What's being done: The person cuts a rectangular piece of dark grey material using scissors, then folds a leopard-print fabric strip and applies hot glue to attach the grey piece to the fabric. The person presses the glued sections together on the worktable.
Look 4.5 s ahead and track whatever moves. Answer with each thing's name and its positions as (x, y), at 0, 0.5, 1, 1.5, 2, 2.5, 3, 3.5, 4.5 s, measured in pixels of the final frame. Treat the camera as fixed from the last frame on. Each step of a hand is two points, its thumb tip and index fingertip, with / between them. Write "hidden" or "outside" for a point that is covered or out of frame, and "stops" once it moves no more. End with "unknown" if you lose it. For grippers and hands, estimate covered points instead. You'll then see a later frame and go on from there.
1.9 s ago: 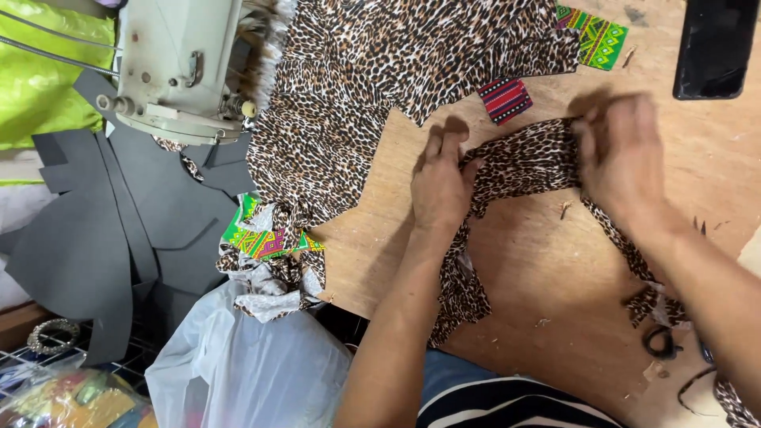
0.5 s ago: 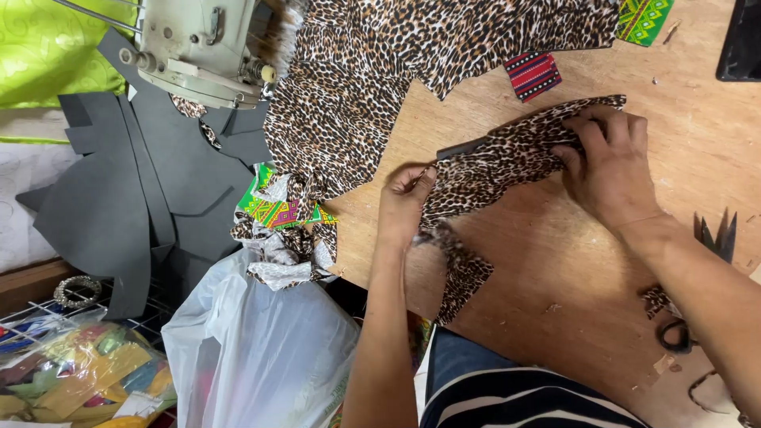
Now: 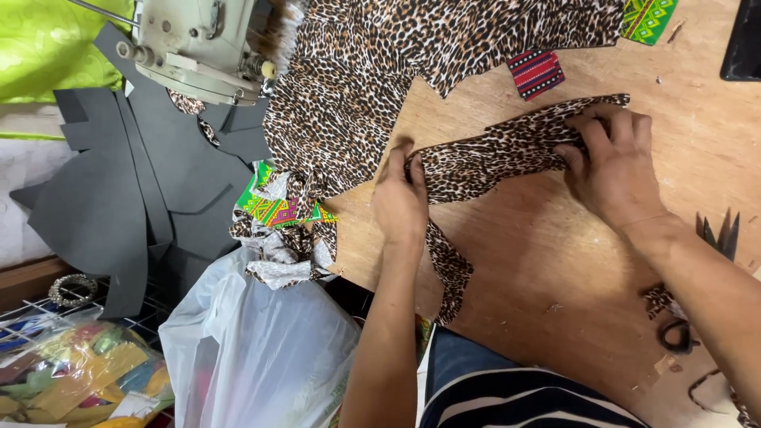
leopard-print fabric strip: (490, 157) (490, 155) (491, 155) (490, 154) (492, 156) (483, 153) (473, 154) (474, 155) (496, 152)
left hand: (417, 158)/(411, 140) (410, 173)/(394, 156) (472, 203)/(463, 189) (435, 172)/(436, 171) (451, 193)/(449, 188) (449, 173)/(450, 174) (460, 203)/(453, 160) (450, 205)/(449, 197) (435, 141)/(445, 142)
right hand: (559, 143)/(573, 120) (561, 146)/(575, 120) (561, 147)/(572, 119) (562, 147)/(573, 118) (560, 146)/(572, 119) (484, 194)/(488, 173) (474, 173)/(477, 166) (472, 188)/(474, 185) (588, 117)/(591, 110)

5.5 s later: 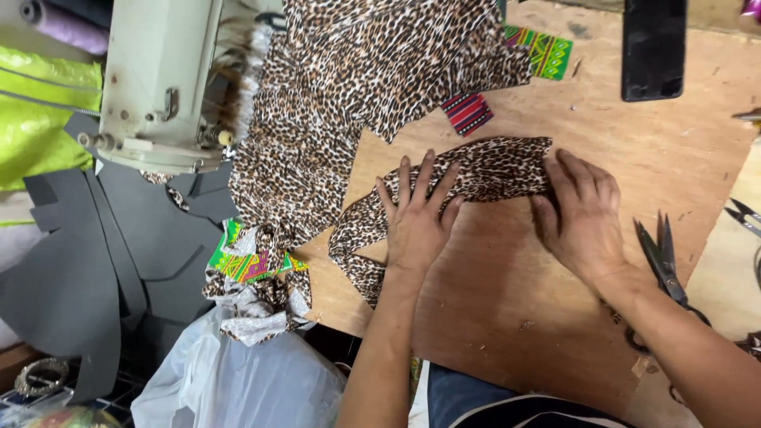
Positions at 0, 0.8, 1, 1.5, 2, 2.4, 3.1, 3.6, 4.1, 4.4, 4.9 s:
leopard-print fabric strip: (458, 174) (455, 173) (454, 173) (454, 172) (455, 173) (456, 170) (454, 169) (478, 178) (488, 176) (463, 170) (448, 175)
left hand: (462, 199)/(456, 162) (385, 188)/(372, 197) (382, 188)/(371, 197) (377, 186)/(366, 194) (378, 186)/(367, 194) (377, 187)/(366, 195) (508, 166)/(530, 135) (521, 148)/(519, 142) (527, 146)/(514, 133) (454, 135)/(448, 130) (376, 191)/(368, 195)
right hand: (533, 201)/(545, 159) (516, 203)/(533, 158) (514, 206)/(533, 158) (539, 169)/(554, 153) (519, 133)/(520, 125) (529, 143)/(539, 145) (528, 152)/(524, 149) (524, 181)/(544, 182) (537, 186)/(551, 182) (525, 185)/(531, 172) (530, 185)/(531, 163)

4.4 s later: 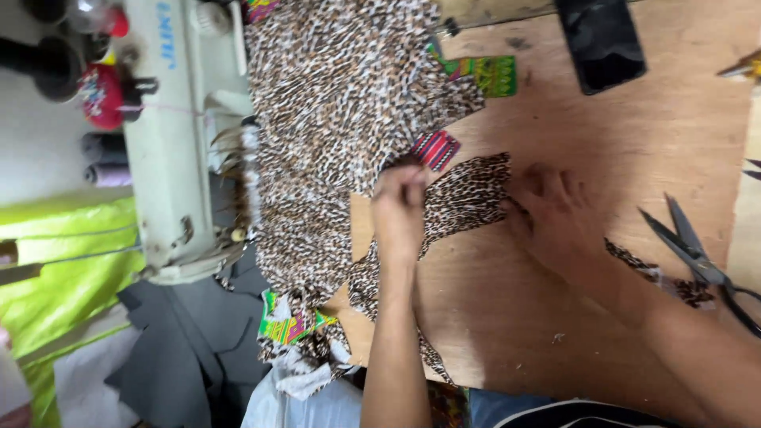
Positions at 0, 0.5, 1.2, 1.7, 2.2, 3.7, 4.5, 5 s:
leopard-print fabric strip: (442, 204) (430, 213) stops
left hand: (422, 178)/(417, 174) (375, 238)/(370, 243) (382, 221)/(380, 222) (367, 218)/(366, 216) (410, 259)/(403, 255) (416, 248)/(386, 228) (499, 226)/(485, 197) (518, 225)/(509, 191)
right hand: (505, 206)/(510, 190) (510, 205)/(506, 182) (502, 201)/(507, 179) (501, 202)/(507, 181) (501, 202)/(508, 180) (506, 204)/(510, 182) (527, 202)/(539, 194) (533, 199)/(542, 192)

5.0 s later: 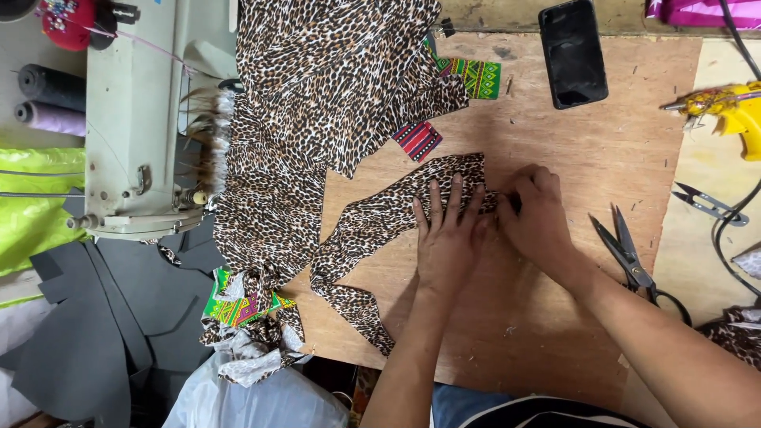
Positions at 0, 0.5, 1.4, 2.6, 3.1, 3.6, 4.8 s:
leopard-print fabric strip: (404, 200) (405, 203) (400, 207) (400, 213) (414, 212) (404, 206) (404, 206)
yellow hot glue gun: (737, 109) (738, 104) (659, 176) (589, 196) (572, 197) (503, 162) (500, 142)
left hand: (486, 222)/(482, 187) (496, 222)/(491, 188) (477, 167)/(459, 159) (429, 202)/(435, 193) (391, 215)/(391, 205) (484, 129)/(484, 125) (539, 89)/(516, 105)
right hand: (501, 199)/(509, 195) outside/(732, 135) (639, 207)/(631, 205) (573, 212)/(571, 219) (560, 217)/(558, 220) (508, 182)/(527, 177) (498, 150)/(510, 139)

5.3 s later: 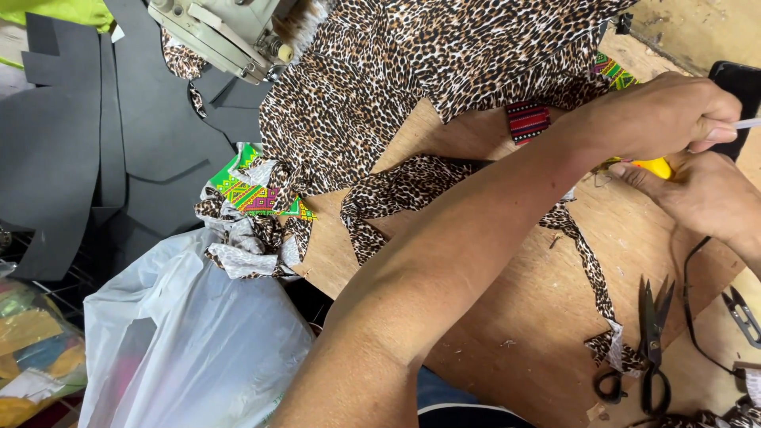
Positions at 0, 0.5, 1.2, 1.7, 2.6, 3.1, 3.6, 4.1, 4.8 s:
leopard-print fabric strip: (452, 177) (452, 177) (452, 177) (452, 177) (452, 177) (452, 177) (452, 177) (457, 181) (444, 191)
yellow hot glue gun: (644, 166) (639, 166) (619, 163) (595, 161) (550, 151) (527, 147) (507, 141) (521, 133) (505, 138)
left hand: (732, 135)/(695, 142) (714, 133)/(683, 142) (654, 133)/(653, 137) (642, 129)/(626, 141) (577, 119)/(573, 138) (552, 115)/(545, 136) (538, 111)/(524, 131) (417, 150)/(420, 152) (419, 161)/(410, 168)
right hand: (620, 170)/(625, 163) (614, 171)/(621, 172) (590, 170)/(627, 198) (572, 168)/(600, 191) (533, 161)/(585, 180) (510, 158)/(550, 175) (489, 155)/(532, 172) (507, 153)/(509, 158) (489, 158)/(515, 172)

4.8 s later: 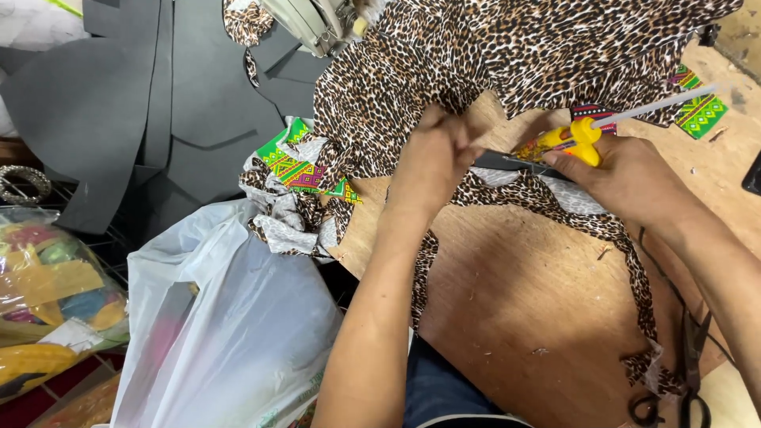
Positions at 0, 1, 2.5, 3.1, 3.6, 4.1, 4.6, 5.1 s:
leopard-print fabric strip: (493, 190) (486, 193) (486, 193) (515, 187) stops
left hand: (482, 155)/(473, 161) (610, 117)/(588, 122) (577, 93)/(583, 73) (469, 194)/(460, 169) (465, 180)/(459, 176) (493, 189)/(496, 165) (489, 183)/(494, 175) (476, 181)/(482, 164)
right hand: (551, 160)/(574, 178) (537, 156)/(585, 184) (549, 143)/(578, 172) unknown

